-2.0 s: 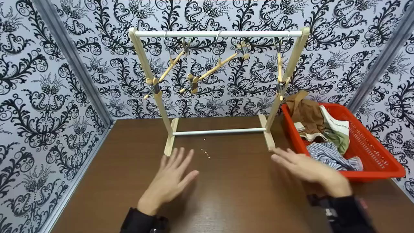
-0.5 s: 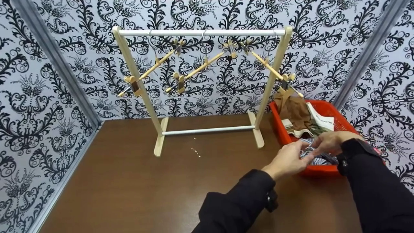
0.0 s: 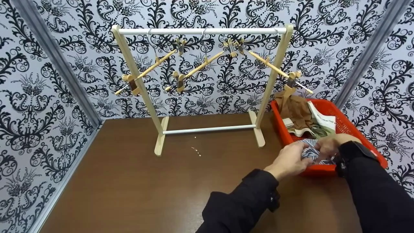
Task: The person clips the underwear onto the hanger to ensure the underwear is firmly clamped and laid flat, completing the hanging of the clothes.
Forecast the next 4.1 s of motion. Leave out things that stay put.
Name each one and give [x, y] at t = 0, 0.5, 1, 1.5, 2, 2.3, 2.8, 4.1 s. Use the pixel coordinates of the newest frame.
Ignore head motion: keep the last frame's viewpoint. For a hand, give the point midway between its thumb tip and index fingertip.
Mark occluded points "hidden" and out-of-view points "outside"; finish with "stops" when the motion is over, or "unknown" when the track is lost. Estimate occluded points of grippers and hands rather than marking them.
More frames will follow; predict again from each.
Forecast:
striped boxer shorts: [314, 152] [315, 142] [272, 133] [219, 148] [212, 147] [210, 145] [211, 147] [212, 155]
left hand: [312, 154] [308, 143] [250, 135] [214, 138] [207, 141] [202, 137] [200, 137] [211, 148]

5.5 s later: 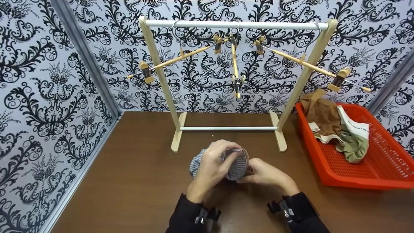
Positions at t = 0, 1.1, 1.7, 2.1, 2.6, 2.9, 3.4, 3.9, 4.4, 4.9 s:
striped boxer shorts: [228, 164] [215, 167] [222, 156] [234, 154] [245, 164] [244, 174] [238, 177] [236, 180] stops
left hand: [242, 152] [206, 133] [180, 129] [180, 129] [187, 135] [194, 139] [197, 146] [196, 143] [214, 157] [225, 181]
right hand: [236, 179] [234, 182] [265, 152] [289, 137] [309, 138] [296, 142] [278, 147] [275, 148] [266, 155] [260, 181]

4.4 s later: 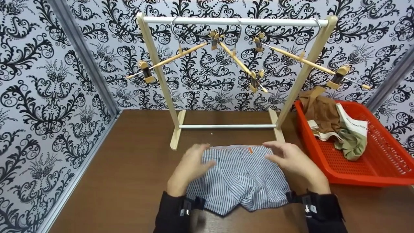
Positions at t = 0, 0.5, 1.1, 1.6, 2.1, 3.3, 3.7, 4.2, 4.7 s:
striped boxer shorts: [236, 179] [237, 179] [237, 180] [237, 180] [238, 180] [216, 183] stops
left hand: [214, 155] [225, 178] [223, 183] [226, 183] [225, 184] [206, 157] [161, 112] [135, 78] [135, 75]
right hand: [266, 153] [259, 178] [258, 185] [254, 187] [254, 188] [245, 165] [226, 118] [200, 71] [191, 58]

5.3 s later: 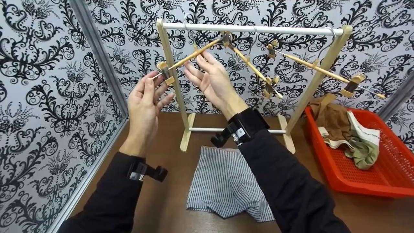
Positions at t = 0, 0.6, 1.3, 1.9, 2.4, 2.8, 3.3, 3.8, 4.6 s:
wooden clip hanger: [195, 54] [185, 57] [191, 105] [208, 122] [216, 128] [225, 126] [236, 135] [241, 144] [238, 131]
left hand: [155, 77] [164, 87] [188, 139] [210, 158] [220, 162] [215, 150] [206, 117] [211, 120] [203, 123]
right hand: [200, 56] [185, 58] [191, 104] [208, 124] [217, 131] [226, 129] [241, 145] [250, 153] [270, 126]

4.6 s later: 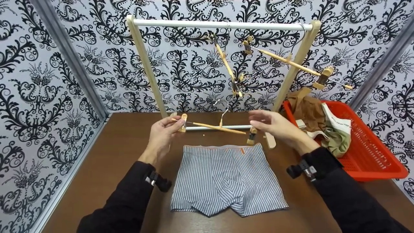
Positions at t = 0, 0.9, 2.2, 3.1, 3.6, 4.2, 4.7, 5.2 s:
striped boxer shorts: [227, 179] [227, 179] [227, 179] [227, 179] [227, 179] [227, 179] [217, 175] [214, 175]
wooden clip hanger: [219, 128] [223, 129] [225, 140] stops
left hand: [184, 122] [190, 132] [197, 142] [196, 145] [198, 148] [187, 150] stops
right hand: [250, 122] [256, 128] [258, 141] [258, 144] [257, 144] [235, 138] [201, 140] [199, 147]

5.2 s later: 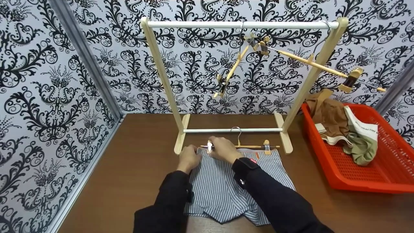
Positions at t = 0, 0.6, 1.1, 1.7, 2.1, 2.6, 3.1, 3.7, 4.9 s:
right hand: [211, 150] [211, 148] [211, 148] [208, 145] [208, 146] [209, 142] [207, 146] stops

